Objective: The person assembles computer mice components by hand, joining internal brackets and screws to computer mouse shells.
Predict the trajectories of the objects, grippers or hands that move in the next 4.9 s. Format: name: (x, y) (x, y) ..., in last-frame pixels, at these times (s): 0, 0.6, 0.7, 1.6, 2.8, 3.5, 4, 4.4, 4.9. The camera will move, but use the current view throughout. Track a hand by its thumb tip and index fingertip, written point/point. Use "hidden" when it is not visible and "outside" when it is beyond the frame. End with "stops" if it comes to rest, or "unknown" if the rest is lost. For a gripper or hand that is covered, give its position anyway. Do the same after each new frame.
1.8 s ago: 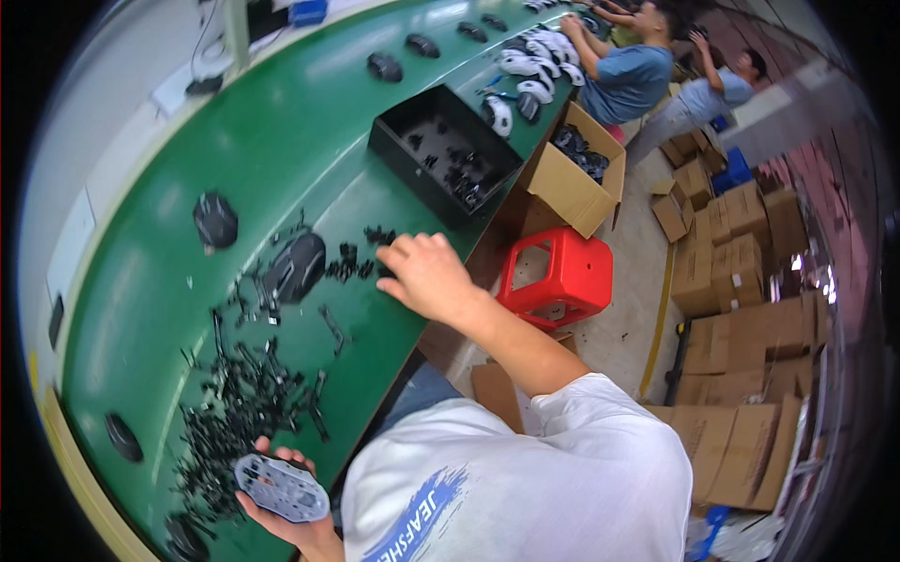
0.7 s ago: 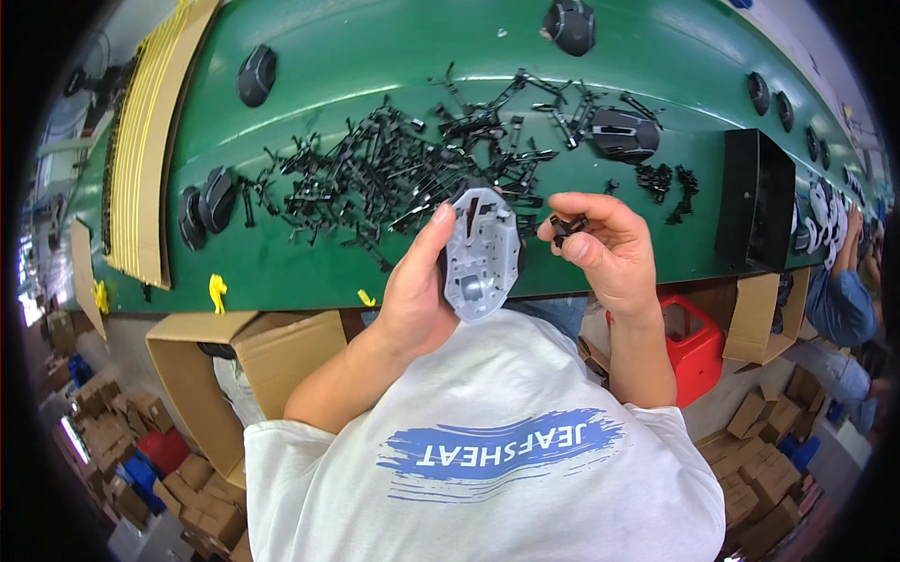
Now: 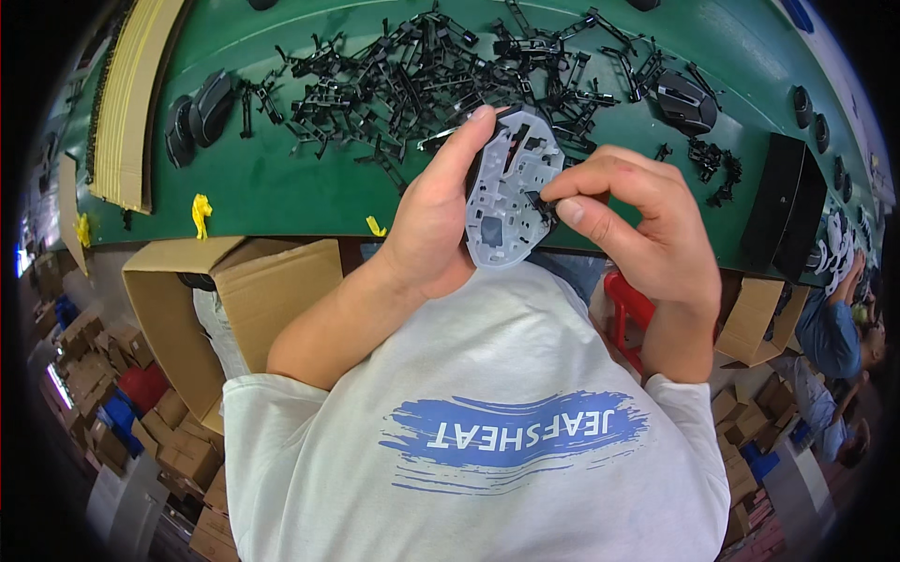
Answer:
black mouse shell with gray underside: (509, 190) (515, 237) (513, 229) (514, 271) hidden hidden hidden hidden hidden
black mouse shell with gray underside: outside outside outside outside outside outside outside outside (415, 124)
long black plastic bracket: hidden hidden hidden hidden hidden (560, 190) (573, 174) (588, 157) (614, 127)
left hand: (467, 112)/(535, 124) (501, 138)/(558, 160) (494, 134)/(552, 154) (498, 239)/(537, 217) (178, 266)/(164, 262) outside outside outside (339, 87)/(436, 61)
right hand: (573, 204)/(567, 187) (547, 207)/(548, 190) (535, 205)/(538, 182) (502, 268)/(474, 180) (615, 202)/(616, 171) (568, 221)/(571, 199) (542, 175)/(548, 171) (595, 136)/(612, 136) (625, 144)/(612, 110)

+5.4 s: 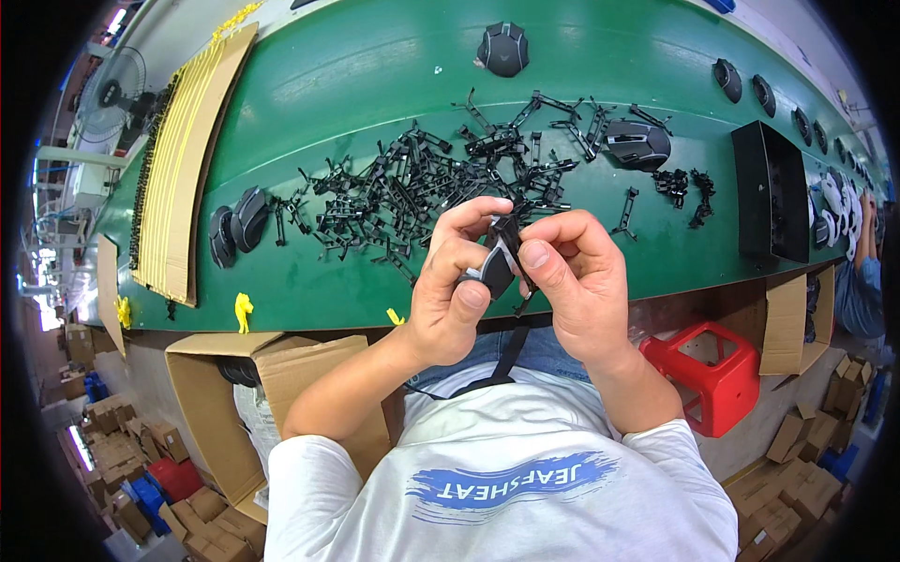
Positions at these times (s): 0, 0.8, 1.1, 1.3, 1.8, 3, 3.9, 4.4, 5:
black mouse shell with gray underside: (492, 263) (500, 281) (507, 288) (497, 290) (520, 281) (533, 298) (514, 318) (539, 339) (267, 372)
long black plastic bracket: (515, 256) (507, 266) (511, 272) (490, 281) hidden hidden hidden hidden hidden
small black button piece: hidden hidden hidden hidden hidden (555, 278) (512, 295) hidden hidden
left hand: (477, 296)/(502, 271) (452, 269)/(505, 252) (524, 316)/(498, 238) (508, 324)/(472, 239) (491, 267)/(489, 210) (499, 266)/(539, 241) (485, 269)/(530, 267) (524, 309)/(557, 287) (269, 390)/(252, 324)
right hand: (529, 252)/(527, 238) (510, 280)/(531, 261) (521, 289)/(546, 248) (514, 317)/(529, 250) (624, 253)/(635, 226) (562, 292)/(564, 262) (531, 307)/(530, 289) (523, 347)/(524, 261) (522, 315)/(502, 242)

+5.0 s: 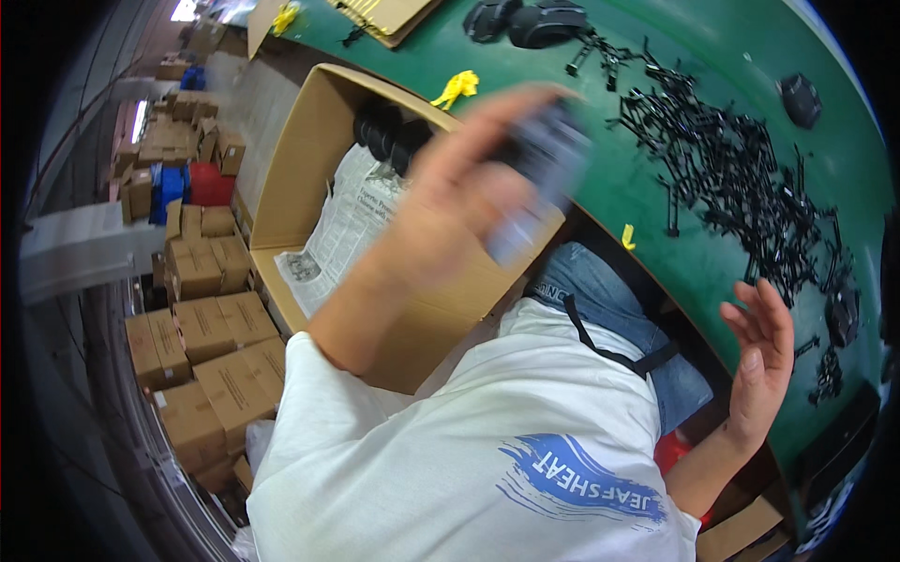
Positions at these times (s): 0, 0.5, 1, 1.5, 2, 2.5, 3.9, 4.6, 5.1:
black mouse shell with gray underside: (534, 171) (442, 161) (437, 160) hidden hidden hidden hidden hidden hidden
black mouse shell with gray underside: (491, 18) (491, 18) (491, 18) (491, 18) (481, 3) outside (718, 302) (714, 348) (705, 329)
long black plastic bracket: hidden hidden hidden hidden (769, 323) (784, 337) (785, 335) (773, 341) (750, 313)
left hand: (527, 195)/(550, 108) (464, 177)/(441, 152) (473, 208)/(455, 172) (424, 155)/(407, 125) (490, 7)/outside outside (748, 321)/(746, 242) (695, 399)/(766, 316) (728, 351)/(741, 272)
right hand: (752, 359)/(760, 282) (796, 319)/(798, 296) (777, 298)/(778, 275) (761, 303)/(765, 285) (771, 353)/(783, 345) (777, 348)/(787, 343) (778, 329)/(790, 285) (755, 364)/(797, 295) (725, 349)/(751, 317)

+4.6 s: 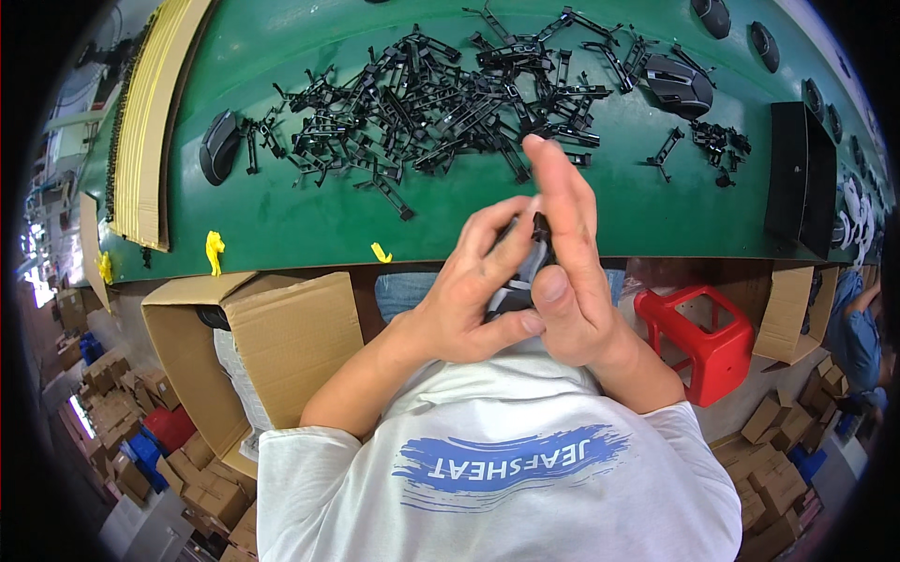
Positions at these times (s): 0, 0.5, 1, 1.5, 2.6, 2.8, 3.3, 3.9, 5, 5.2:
black mouse shell with gray underside: (520, 274) (505, 261) (526, 259) (499, 248) (525, 254) (506, 261) (527, 265) (534, 275) (567, 298) (353, 318)
long black plastic bracket: (541, 232) (509, 220) (548, 229) (509, 213) hidden hidden hidden hidden hidden hidden
small black button piece: hidden hidden hidden hidden (736, 180) (736, 180) (707, 215) (534, 247) hidden hidden
left hand: (541, 334)/(532, 204) (501, 287)/(493, 179) (545, 309)/(529, 187) (471, 221)/(510, 175) (554, 245)/(503, 142) (477, 210)/(537, 169) (495, 194)/(571, 185) (513, 217)/(559, 194) (546, 341)/(562, 225) (329, 400)/(284, 256)
right hand: (532, 279)/(541, 151) (521, 272)/(520, 218) (558, 257)/(561, 230) (505, 292)/(511, 225) (613, 247)/(609, 218) (728, 180)/(738, 175) (701, 224)/(711, 208) (547, 262)/(548, 243) (523, 287)/(535, 172) (531, 271)/(519, 141)

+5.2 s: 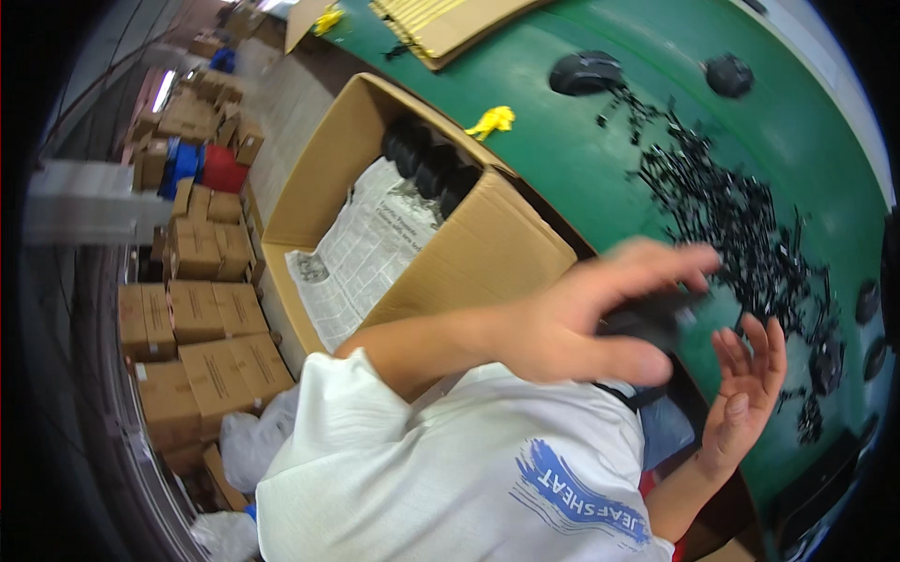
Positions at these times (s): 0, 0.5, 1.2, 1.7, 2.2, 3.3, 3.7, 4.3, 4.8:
black mouse shell with gray underside: (650, 320) (373, 172) hidden hidden hidden hidden hidden hidden hidden
black mouse shell with gray underside: (728, 76) (728, 76) (728, 76) (711, 60) (734, 144) (708, 344) (710, 358) (706, 358) (691, 365)
long black plastic bracket: hidden hidden hidden hidden hidden (756, 379) (735, 367) (730, 365) (714, 373)
left hand: (646, 368)/(697, 255) (373, 182)/(369, 155) (508, 26)/outside (734, 72)/(710, 35) (753, 139)/(759, 127) (734, 339)/(744, 313) (730, 360)/(744, 329) (732, 385)/(749, 332) (713, 420)/(736, 341)
right hand: (741, 397)/(771, 324) (760, 361)/(770, 334) (739, 341)/(756, 332) (758, 346)/(771, 342) (784, 345)/(794, 342) (747, 411)/(761, 389) (726, 402)/(734, 387) (712, 399)/(731, 393) (708, 411)/(723, 368)

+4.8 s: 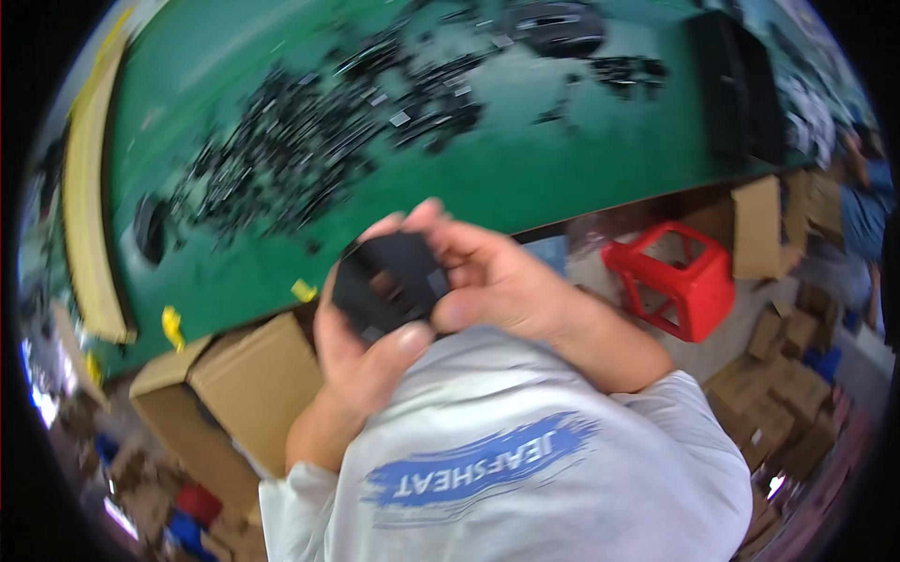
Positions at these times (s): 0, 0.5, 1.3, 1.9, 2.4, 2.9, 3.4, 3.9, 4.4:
black mouse shell with gray underside: (391, 287) (416, 214) (465, 236) (418, 253) (432, 260) (444, 296) (176, 393) (213, 412) hidden
small black button piece: hidden hidden (609, 185) (445, 224) (444, 227) hidden hidden hidden hidden
left hand: (429, 334)/(384, 213) (383, 250)/(378, 163) (412, 225)/(472, 182) (381, 241)/(432, 185) (404, 246)/(450, 183) (459, 333)/(469, 237) (183, 416)/(151, 384) (228, 407)/(210, 412) (107, 273)/(90, 261)
right hand: (437, 310)/(416, 241) (477, 279)/(470, 233) (613, 185)/(609, 156) (458, 247)/(456, 225) (465, 230)/(466, 196) (455, 301)/(429, 223) (452, 218)/(422, 144) (378, 242)/(363, 208) (334, 232)/(331, 215)

